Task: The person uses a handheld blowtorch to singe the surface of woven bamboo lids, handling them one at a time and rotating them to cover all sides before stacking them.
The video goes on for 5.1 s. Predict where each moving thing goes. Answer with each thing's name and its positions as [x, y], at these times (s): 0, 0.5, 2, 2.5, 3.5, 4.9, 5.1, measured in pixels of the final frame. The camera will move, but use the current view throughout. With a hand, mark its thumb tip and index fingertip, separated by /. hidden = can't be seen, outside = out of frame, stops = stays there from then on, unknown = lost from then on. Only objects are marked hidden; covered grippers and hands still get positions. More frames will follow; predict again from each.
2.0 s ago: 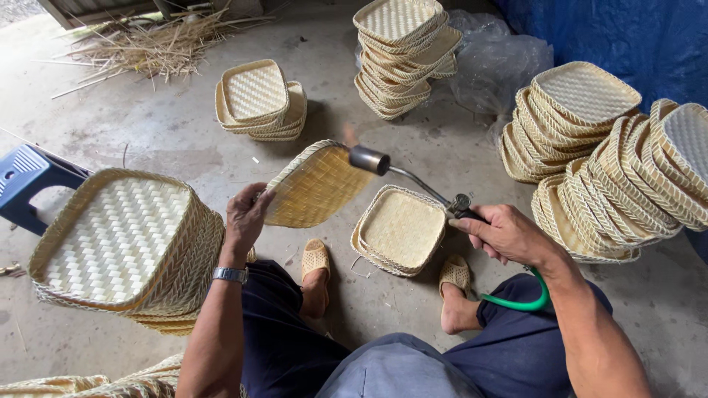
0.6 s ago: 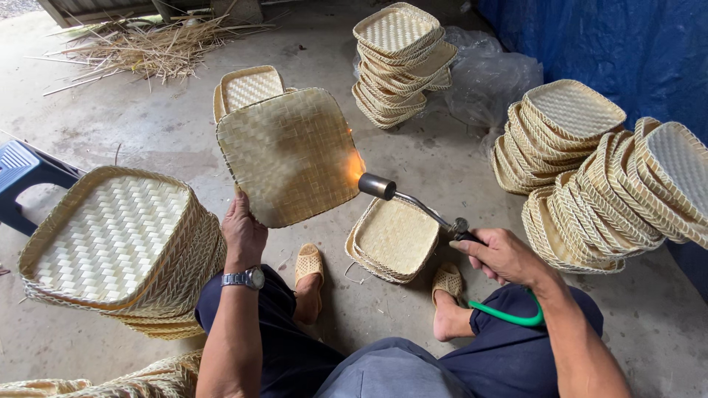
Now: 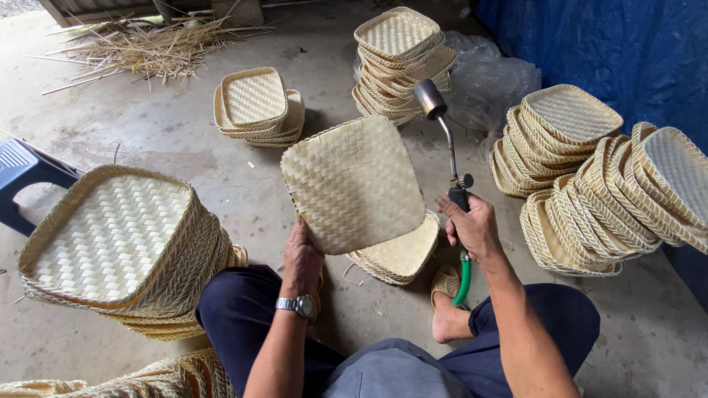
blowtorch with green hose: [455, 175] [461, 179] [428, 209] [409, 238] [445, 217] [402, 239] [430, 216]
square woven bamboo lid: [353, 184] [375, 193] [325, 189] [294, 162] [278, 155] [300, 164] [297, 169]
left hand: [298, 221]/[310, 214] [318, 230]/[328, 231] [280, 199]/[290, 194] [247, 197]/[258, 182] [200, 182]/[212, 169] [244, 179]/[256, 170] [239, 188]/[252, 178]
right hand: [441, 201]/[443, 202] [452, 214]/[448, 202] [436, 231]/[441, 233] [424, 261]/[418, 252] [455, 236]/[464, 249] [420, 259]/[419, 252] [439, 238]/[449, 242]

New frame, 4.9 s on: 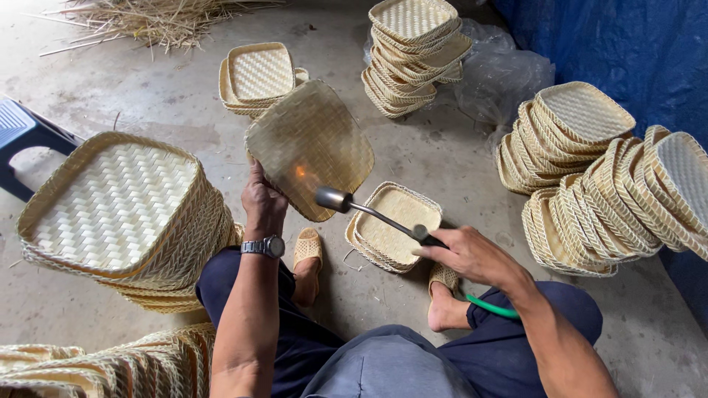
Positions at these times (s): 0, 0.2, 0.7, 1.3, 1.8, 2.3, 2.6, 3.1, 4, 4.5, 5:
blowtorch with green hose: [409, 231] [438, 210] [478, 177] [480, 178] [481, 170] [463, 164] [454, 156] [451, 151] [450, 183] [409, 199] [422, 197]
square woven bamboo lid: [310, 149] [306, 155] [205, 90] [103, 181] [74, 214] stops
square woven bamboo lid: [398, 224] [398, 224] [398, 224] [398, 224] [398, 224] [398, 224] [398, 224] [389, 221] [311, 99] [252, 102] [273, 125]
left hand: [252, 160]/[265, 152] [246, 169]/[260, 160] [255, 134]/[245, 121] [177, 217]/[162, 217] [175, 222]/[150, 210] [380, 245]/[367, 237] [381, 257]/[376, 266] [376, 244]/[373, 259] [306, 160]/[306, 158] [257, 170]/[256, 164] [245, 170]/[249, 163]
right hand: [426, 252]/[425, 246] [446, 233]/[455, 238] [477, 201]/[480, 221] [478, 201]/[486, 221] [480, 191]/[487, 212] [459, 190]/[462, 201] [451, 177]/[456, 186] [449, 170]/[452, 177] [458, 202]/[455, 216] [417, 219]/[419, 215] [430, 218]/[436, 222]

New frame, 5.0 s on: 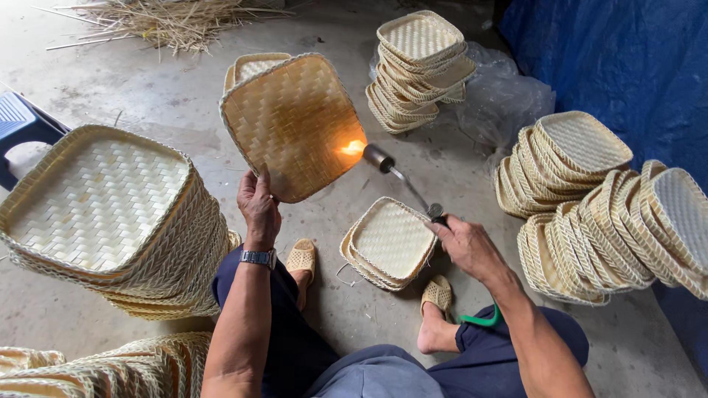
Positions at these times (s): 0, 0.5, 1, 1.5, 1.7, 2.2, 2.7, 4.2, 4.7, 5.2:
blowtorch with green hose: [427, 206] [438, 202] [440, 193] [435, 184] [428, 183] [448, 191] [438, 192] [428, 169] [386, 153] [454, 138]
square woven bamboo lid: [293, 127] [301, 141] [311, 149] [327, 162] [330, 165] [330, 168] [334, 177] [360, 205] [386, 217] [399, 195]
left hand: [261, 167]/[264, 161] [254, 168]/[261, 160] [259, 170]/[265, 166] [267, 172]/[276, 166] [271, 174]/[280, 168] [273, 171]/[280, 166] [282, 173]/[285, 167] [331, 183]/[327, 177] [378, 194]/[388, 172] [343, 244]/[341, 233]
right hand: [433, 226]/[438, 229] [446, 221]/[449, 222] [447, 213]/[451, 220] [442, 202]/[447, 214] [434, 202]/[433, 207] [452, 205]/[461, 226] [445, 205]/[453, 228] [423, 208]/[441, 192] [395, 186]/[411, 174] [445, 174]/[464, 156]

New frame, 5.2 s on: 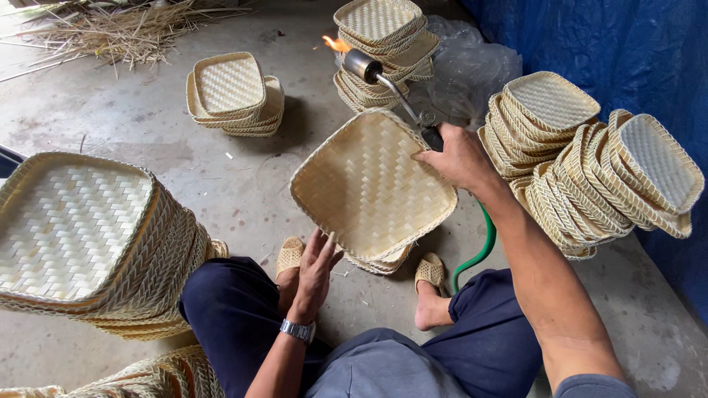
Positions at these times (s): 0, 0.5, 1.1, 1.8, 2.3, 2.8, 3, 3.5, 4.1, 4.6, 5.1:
blowtorch with green hose: [418, 119] [437, 154] [398, 218] [414, 202] [427, 204] [430, 189] [433, 173] [419, 195] [388, 195] [413, 210] [389, 197]
square woven bamboo lid: [373, 185] [321, 157] [266, 141] [247, 135] [257, 141] [269, 154] [279, 159] [290, 149] [317, 152] [290, 143] [317, 156]
left hand: [330, 242]/[327, 232] [295, 210]/[301, 201] [258, 203]/[259, 191] [221, 189]/[226, 179] [204, 174]/[214, 168] [209, 173]/[218, 176] [216, 175]/[226, 176] [239, 168]/[247, 164] [263, 176]/[272, 171] [244, 179]/[251, 172] [269, 195]/[275, 188]
right hand: [416, 157]/[431, 135] [442, 183]/[447, 193] [415, 235]/[414, 228] [428, 230]/[429, 224] [439, 229]/[436, 228] [445, 212]/[456, 223] [441, 197]/[451, 208] [433, 215]/[440, 208] [404, 213]/[405, 206] [427, 233]/[426, 226] [397, 226]/[395, 219]

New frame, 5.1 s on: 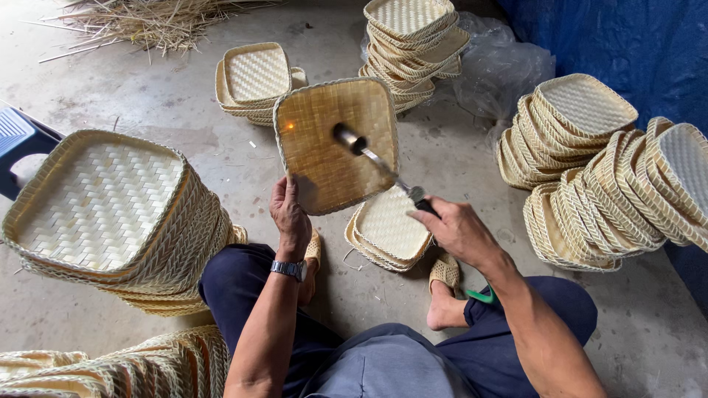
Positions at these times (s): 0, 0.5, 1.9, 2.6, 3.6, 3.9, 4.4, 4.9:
blowtorch with green hose: [407, 189] [424, 175] [443, 177] [393, 140] [448, 209] [444, 201] [437, 198] [476, 185]
square woven bamboo lid: [336, 145] [347, 155] [332, 179] [375, 203] [332, 178] [327, 180] [329, 180] [311, 169]
left hand: [287, 181]/[293, 175] [296, 185]/[302, 179] [279, 168]/[280, 164] [362, 175]/[367, 153] [314, 195]/[310, 183] [302, 189]/[299, 174] [287, 174]/[292, 169] [243, 171]/[257, 165]
right hand: [413, 219]/[412, 211] [429, 198]/[428, 202] [451, 199]/[452, 207] [402, 178]/[415, 157] [462, 225]/[471, 236] [456, 221]/[463, 232] [455, 221]/[456, 225] [485, 213]/[495, 228]

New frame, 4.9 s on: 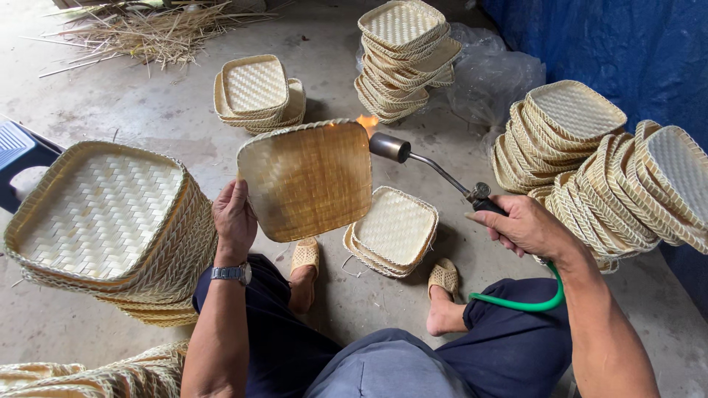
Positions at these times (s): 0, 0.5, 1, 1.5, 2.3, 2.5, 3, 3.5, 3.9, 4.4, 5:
blowtorch with green hose: [466, 192] [458, 223] [450, 173] [455, 167] [431, 225] [410, 233] [406, 248] [411, 255] [408, 247] [423, 232] [406, 230]
square woven bamboo lid: [304, 180] [284, 154] [334, 176] [374, 203] [345, 192] [333, 182] [292, 157] [269, 153] [271, 155] [273, 155] [281, 157]
left hand: [237, 184]/[250, 178] [216, 183]/[228, 175] [269, 206]/[279, 193] [310, 230]/[323, 221] [291, 203]/[300, 193] [276, 202]/[285, 191] [236, 201]/[242, 186] [215, 206]/[226, 188] [217, 208]/[225, 192] [209, 201]/[217, 187] [212, 194]/[223, 182]
right hand: [476, 220]/[487, 234] [470, 245]/[477, 258] [435, 210]/[439, 210] [440, 202]/[443, 193] [439, 242]/[438, 250] [422, 260]/[419, 254] [418, 268]/[411, 259] [426, 273]/[420, 266] [420, 267]/[411, 258] [437, 249]/[431, 241] [421, 244]/[418, 238]

